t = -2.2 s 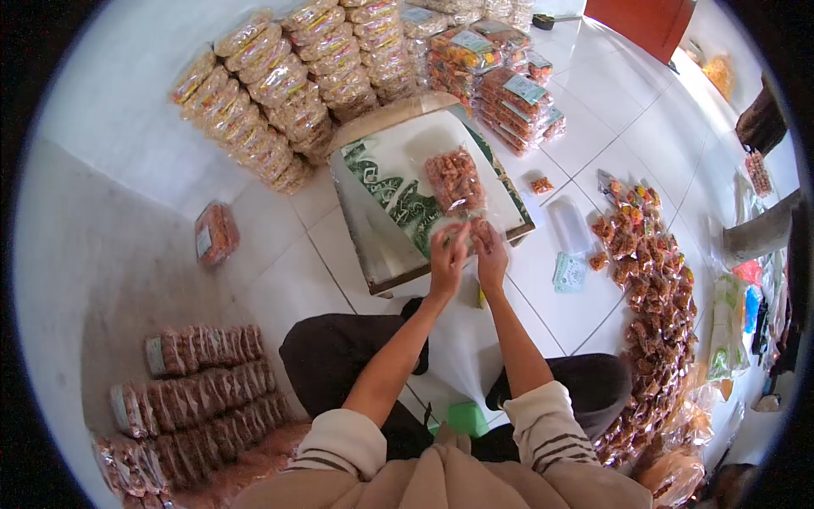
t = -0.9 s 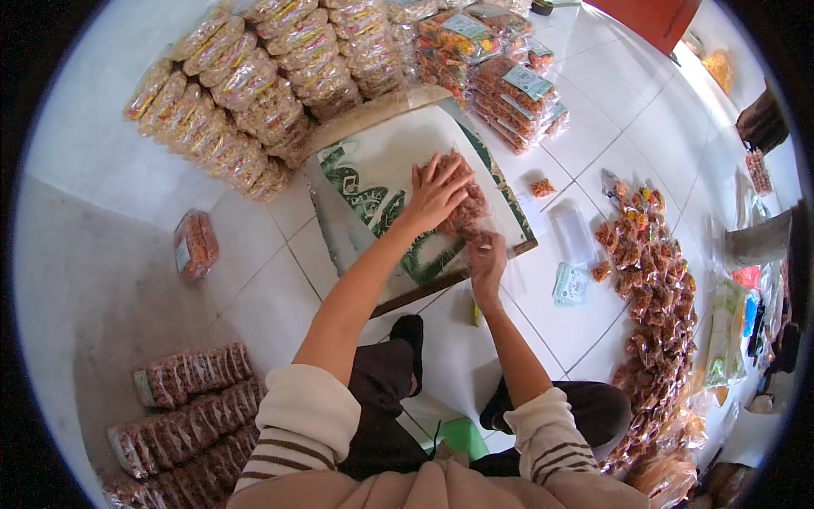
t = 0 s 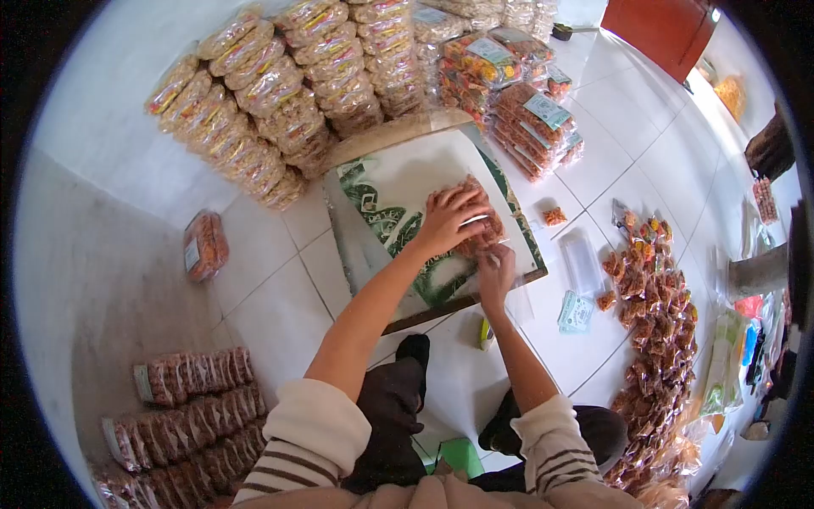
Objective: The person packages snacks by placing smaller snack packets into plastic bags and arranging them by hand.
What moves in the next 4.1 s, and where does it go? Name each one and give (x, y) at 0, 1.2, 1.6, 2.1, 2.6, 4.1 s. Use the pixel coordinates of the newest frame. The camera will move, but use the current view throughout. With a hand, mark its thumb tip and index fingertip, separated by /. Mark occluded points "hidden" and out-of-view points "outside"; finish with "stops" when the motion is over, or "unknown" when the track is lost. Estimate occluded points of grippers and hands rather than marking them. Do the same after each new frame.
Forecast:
left hand: (481, 234)/(486, 209) (450, 211)/(432, 190) (460, 221)/(452, 198) (485, 218)/(487, 195) (482, 222)/(483, 192) (672, 387)/(674, 378)
right hand: (484, 254)/(489, 250) (478, 267)/(476, 252) (467, 259)/(467, 241) (478, 246)/(482, 239) (487, 246)/(502, 225) (692, 419)/(695, 408)

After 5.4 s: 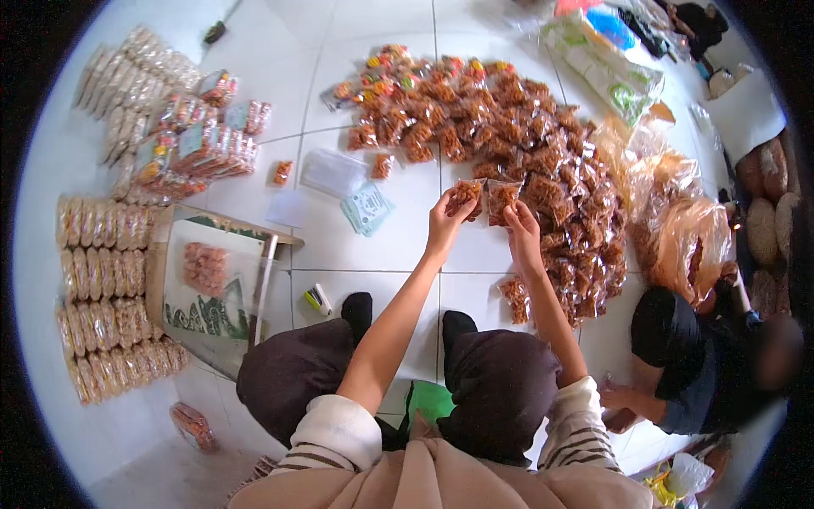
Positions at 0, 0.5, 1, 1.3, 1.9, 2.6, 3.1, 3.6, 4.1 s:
small brown snack packets: (485, 200) (285, 265) (190, 357) (181, 362) (236, 298) (253, 334) (247, 336) (213, 325) (203, 325)
left hand: (474, 202)/(467, 188) (315, 249)/(305, 191) (230, 327)/(202, 291) (208, 339)/(193, 309) (268, 320)/(224, 311) (247, 311)/(231, 297) (247, 321)/(238, 322) (218, 328)/(211, 324) (212, 306)/(206, 301)
right hand: (506, 208)/(503, 197) (341, 230)/(352, 204) (214, 328)/(203, 270) (194, 339)/(195, 308) (253, 286)/(269, 262) (268, 320)/(270, 309) (264, 324)/(267, 312) (238, 320)/(227, 293) (235, 321)/(217, 305)

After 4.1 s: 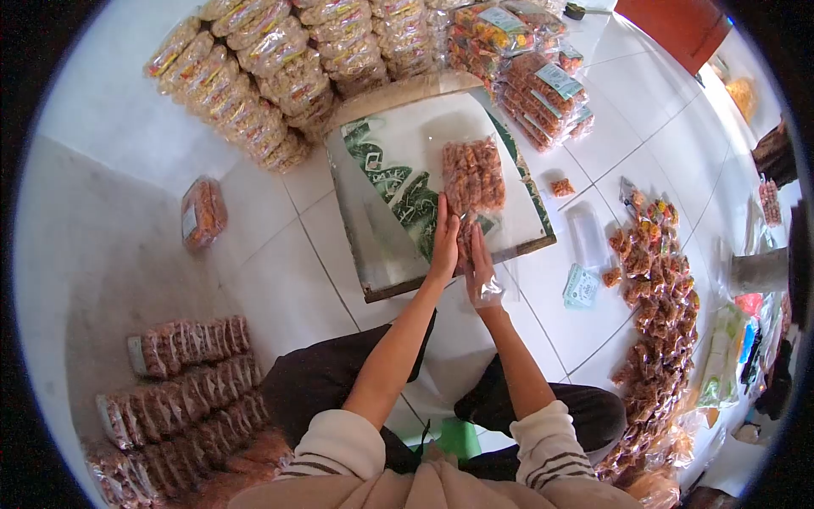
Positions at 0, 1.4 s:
clear plastic bag of snack packets: (473, 179) (482, 196)
left hand: (463, 217)/(447, 197) (564, 242)/(561, 219)
right hand: (465, 255)/(475, 227) (599, 337)/(605, 313)

